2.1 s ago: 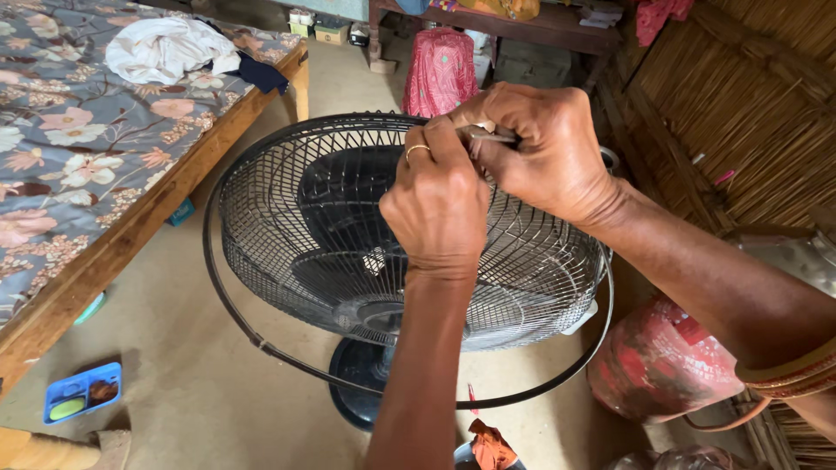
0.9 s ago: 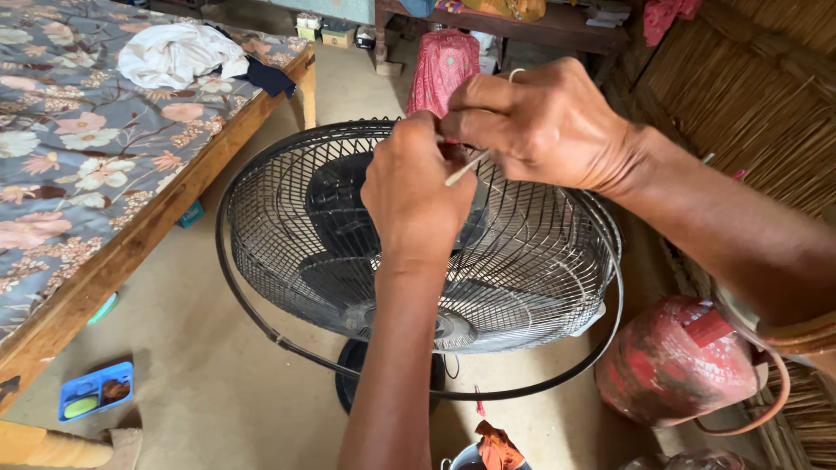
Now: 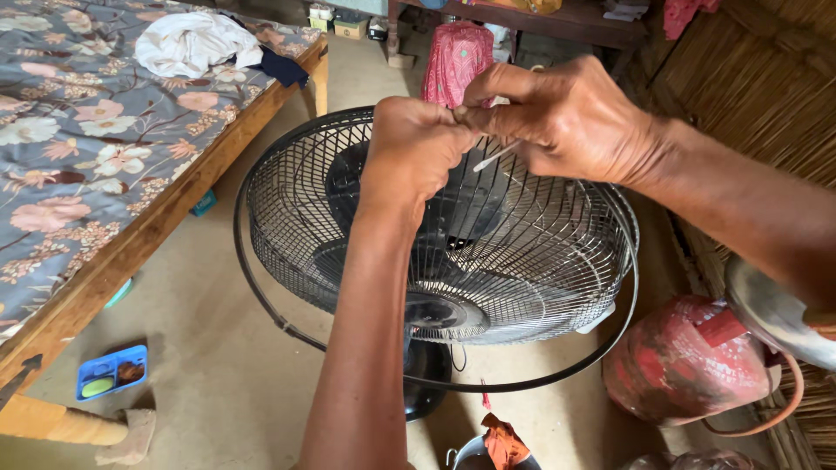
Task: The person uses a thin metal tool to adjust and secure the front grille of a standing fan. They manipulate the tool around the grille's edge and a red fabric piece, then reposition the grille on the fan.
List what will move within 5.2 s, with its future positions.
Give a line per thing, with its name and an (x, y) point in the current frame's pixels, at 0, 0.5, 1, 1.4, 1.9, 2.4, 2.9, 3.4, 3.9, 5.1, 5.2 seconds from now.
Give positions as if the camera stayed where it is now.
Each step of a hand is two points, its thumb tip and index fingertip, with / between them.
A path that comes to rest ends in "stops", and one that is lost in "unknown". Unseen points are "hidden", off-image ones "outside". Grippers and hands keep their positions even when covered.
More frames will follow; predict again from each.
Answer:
thin metal tool: (499, 154) (493, 169) (500, 168) (508, 116) (537, 101) (519, 128) (516, 121) (504, 125) (516, 118) (518, 100) (519, 93)
black fan grille rim ring: (435, 251) (436, 248) (430, 243) (432, 241) (430, 245) (424, 253) (413, 244) (408, 243) (413, 227) stops
black standing fan with wire grille: (431, 235) (431, 235) (431, 235) (431, 235) (431, 235) (431, 235) (431, 235) (431, 235) (415, 222) stops
left hand: (476, 127)/(476, 138) (470, 135)/(463, 135) (461, 120)/(455, 122) (469, 118)/(461, 116) (466, 145)/(466, 143) (470, 142)/(473, 146) (470, 142)/(474, 144) (466, 137)/(469, 143) (454, 160)/(440, 139) (463, 173)/(452, 134) (473, 186)/(459, 135)
right hand: (514, 134)/(469, 123) (500, 134)/(487, 119) (486, 140)/(474, 110) (488, 120)/(482, 110) (520, 145)/(495, 138) (482, 165)/(481, 146) (483, 149)/(489, 143) (490, 145)/(495, 129) (503, 134)/(511, 125) (493, 128)/(483, 117) (492, 126)/(480, 113)

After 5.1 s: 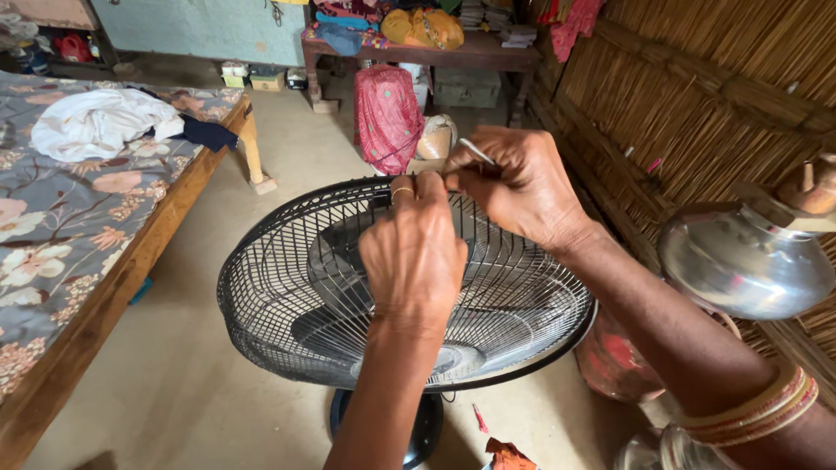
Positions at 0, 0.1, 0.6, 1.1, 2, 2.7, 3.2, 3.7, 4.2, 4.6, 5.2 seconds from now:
thin metal tool: (479, 154) (479, 149) (479, 133) (618, 173) (621, 294) (620, 283) (603, 296) (581, 315) hidden hidden hidden
black fan grille rim ring: (406, 282) (408, 287) (407, 288) (408, 284) (427, 268) (409, 271) (388, 268) (376, 280) (376, 286) (377, 282) (377, 279)
black standing fan with wire grille: (405, 281) (405, 282) (405, 280) (397, 282) (374, 277) (363, 278) (347, 280) (334, 290) stops
left hand: (440, 224)/(424, 192) (451, 234)/(432, 192) (448, 236)/(431, 189) (518, 220)/(519, 201) (564, 239)/(573, 233) (586, 240)/(571, 244) (598, 275)/(597, 277) (596, 287)/(597, 284) (593, 285)/(591, 284) (597, 293)/(589, 282) (595, 293)/(585, 280)
right hand: (461, 181)/(451, 173) (460, 179)/(448, 170) (456, 172)/(451, 166) (573, 202)/(566, 195) (595, 295)/(596, 279) (586, 279)/(587, 260) (579, 302)/(577, 293) (561, 323)/(556, 310) (564, 324)/(553, 316) (561, 331)/(550, 325) (555, 336)/(547, 337)

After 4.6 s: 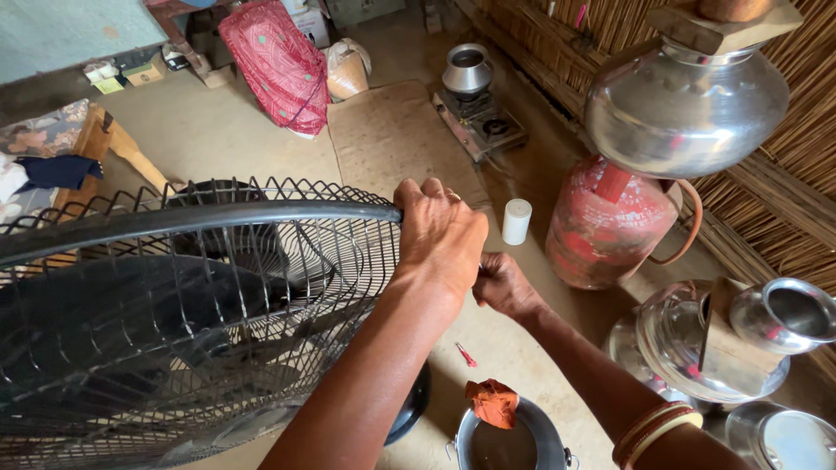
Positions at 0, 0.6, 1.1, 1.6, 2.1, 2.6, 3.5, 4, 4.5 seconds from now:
thin metal tool: hidden hidden hidden hidden hidden (463, 308) (518, 259) (542, 238) (533, 245)
black fan grille rim ring: (202, 326) (203, 323) (180, 336) (187, 287) (202, 269) (207, 279) (258, 283) (244, 291) (223, 266)
black standing fan with wire grille: (196, 334) (199, 331) (178, 344) (190, 300) (205, 279) (207, 291) (258, 293) (245, 300) (226, 282)
left hand: (466, 246)/(456, 234) (464, 246)/(452, 232) (456, 249)/(454, 245) (468, 285)/(458, 256) (485, 333)/(452, 267) (469, 383)/(479, 336) (428, 395)/(430, 355) (546, 284)/(499, 252) (468, 292)/(480, 279)
right hand: (471, 281)/(456, 279) (469, 287)/(460, 291) (465, 289)/(461, 294) (474, 276)/(469, 267) (477, 288)/(480, 267) (455, 308)/(464, 304) (491, 262)/(490, 266) (527, 262)/(518, 263) (519, 251)/(519, 264)

